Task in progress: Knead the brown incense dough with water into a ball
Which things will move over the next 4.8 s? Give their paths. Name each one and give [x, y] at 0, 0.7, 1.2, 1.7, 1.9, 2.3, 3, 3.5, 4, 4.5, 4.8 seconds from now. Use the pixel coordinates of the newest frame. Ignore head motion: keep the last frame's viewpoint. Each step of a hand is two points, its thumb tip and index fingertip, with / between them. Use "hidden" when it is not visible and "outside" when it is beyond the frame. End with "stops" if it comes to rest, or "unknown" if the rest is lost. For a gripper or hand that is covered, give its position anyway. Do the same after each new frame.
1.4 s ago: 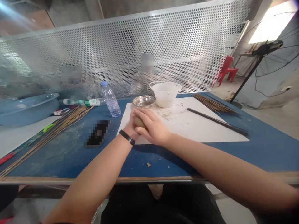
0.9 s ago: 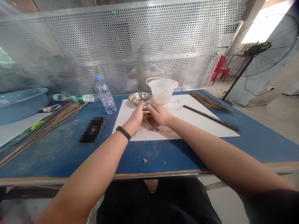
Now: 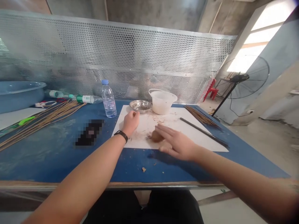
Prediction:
brown incense dough lump: [156, 136] [156, 135] [152, 127] [152, 138] [149, 134] [152, 138] [148, 131] [149, 132] [158, 127] [157, 136] [148, 127]
left hand: [138, 112]/[137, 117] [136, 109]/[135, 114] [137, 109]/[136, 113] [139, 109]/[138, 114] [138, 109]/[138, 115] [141, 114]/[139, 117] [140, 119]/[138, 124] [140, 117]/[141, 121] [144, 117]/[140, 121] [144, 121]/[140, 124] [144, 120]/[141, 123]
right hand: [159, 149]/[153, 130] [159, 137]/[151, 128] [141, 114]/[143, 120] [144, 151]/[148, 131] [138, 131]/[145, 121] [144, 156]/[150, 130] [143, 132]/[148, 120] [145, 128]/[144, 123] [154, 131]/[155, 119] [151, 137]/[156, 136] [143, 124]/[150, 130]

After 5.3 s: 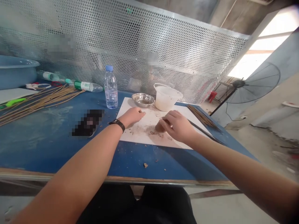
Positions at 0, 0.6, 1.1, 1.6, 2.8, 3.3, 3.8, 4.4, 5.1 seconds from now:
brown incense dough lump: [161, 127] [157, 127] [155, 139] [146, 129] [140, 139] [138, 130] [147, 131] [160, 133] [167, 142]
left hand: [144, 113]/[142, 117] [144, 114]/[141, 118] [145, 114]/[141, 117] [138, 106]/[137, 111] [129, 100]/[130, 104] [129, 101]/[129, 104] [128, 101]/[129, 105] [134, 102]/[132, 105] [134, 104]/[133, 106]
right hand: [160, 121]/[160, 125] [149, 110]/[149, 116] [148, 145]/[152, 139] [137, 116]/[137, 121] [133, 147]/[131, 131] [132, 126]/[131, 120] unknown

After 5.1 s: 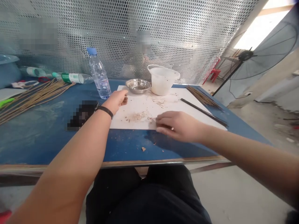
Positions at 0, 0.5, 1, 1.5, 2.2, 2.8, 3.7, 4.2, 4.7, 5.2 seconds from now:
brown incense dough lump: [164, 125] [152, 114] [165, 122] [160, 118] [163, 119] [159, 118] [159, 124] [150, 104] [169, 108] [165, 108]
left hand: [128, 91]/[128, 93] [129, 92]/[128, 95] [130, 93]/[129, 95] [130, 94]/[129, 95] [131, 94]/[129, 96] [132, 95]/[130, 96] [132, 95]/[130, 95] stops
right hand: [155, 129]/[157, 128] [138, 98]/[140, 102] [161, 125]/[163, 121] [152, 105]/[154, 112] [159, 120]/[154, 110] [153, 116]/[157, 121] [151, 128]/[154, 126] [141, 100]/[148, 105] [164, 103]/[166, 98] [153, 97]/[149, 96]

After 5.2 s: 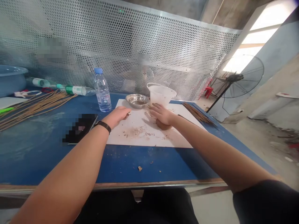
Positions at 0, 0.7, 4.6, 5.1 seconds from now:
brown incense dough lump: [163, 124] hidden [166, 134] [169, 137]
right hand: [151, 113]/[147, 111] [148, 128]/[150, 116] [154, 114]/[155, 120] [157, 129]/[162, 132]

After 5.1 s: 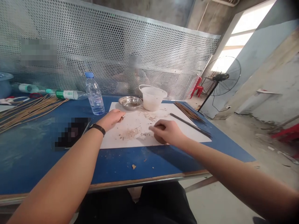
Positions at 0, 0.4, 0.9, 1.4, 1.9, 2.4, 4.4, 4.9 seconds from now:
brown incense dough lump: [161, 135] [162, 136] [155, 132] [155, 143] [154, 121] [161, 130] [153, 137] [157, 134]
right hand: [150, 128]/[155, 132] [158, 124]/[154, 124] [146, 120]/[148, 125] [146, 145]/[149, 132] [149, 122]/[153, 123] [157, 121]/[157, 124] [141, 140]/[143, 121] [154, 139]/[150, 130]

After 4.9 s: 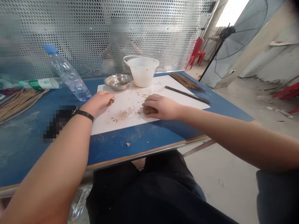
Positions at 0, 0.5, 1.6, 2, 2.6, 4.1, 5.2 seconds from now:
brown incense dough lump: [149, 110] [141, 100] [140, 119] [136, 110] [131, 110] [148, 109] [137, 104]
right hand: [146, 116]/[141, 108] [139, 100]/[135, 95] [131, 123]/[126, 111] [127, 105]/[128, 101] [117, 107]/[123, 100] [142, 97]/[149, 111] [129, 99]/[135, 103]

